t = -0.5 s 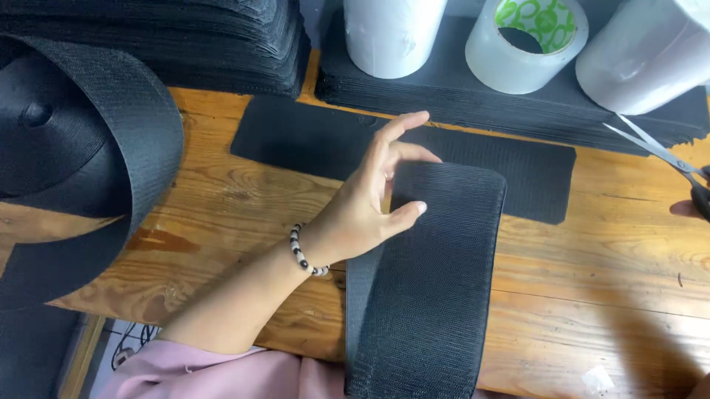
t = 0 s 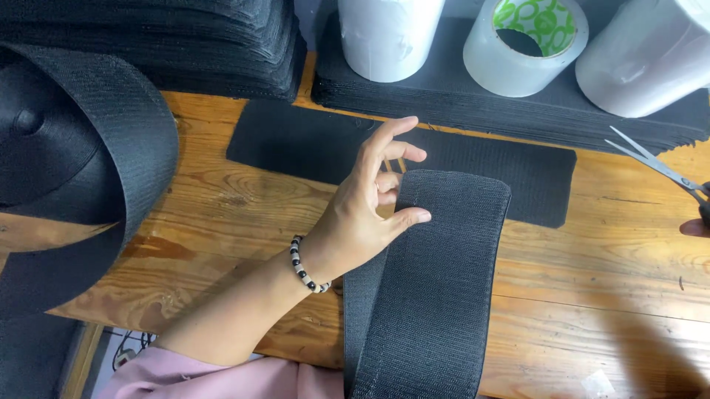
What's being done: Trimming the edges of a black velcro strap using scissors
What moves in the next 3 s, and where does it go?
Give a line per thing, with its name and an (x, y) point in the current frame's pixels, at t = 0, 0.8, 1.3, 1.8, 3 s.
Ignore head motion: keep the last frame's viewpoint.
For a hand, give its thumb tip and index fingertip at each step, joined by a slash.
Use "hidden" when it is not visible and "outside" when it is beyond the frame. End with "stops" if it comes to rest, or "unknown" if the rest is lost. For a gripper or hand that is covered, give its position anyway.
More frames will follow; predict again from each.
black velcro strap: (430, 288) (431, 279) (430, 280) (446, 315) (448, 319)
black-handled scissors: hidden (649, 190) (642, 196) (648, 205) (648, 205)
black strip with logo cutout: (399, 162) (399, 162) (399, 162) (399, 162) (405, 180)
left hand: (427, 219)/(409, 127) (425, 202)/(397, 119) (423, 197)/(420, 164) (457, 248)/(470, 213) (409, 243)/(410, 194)

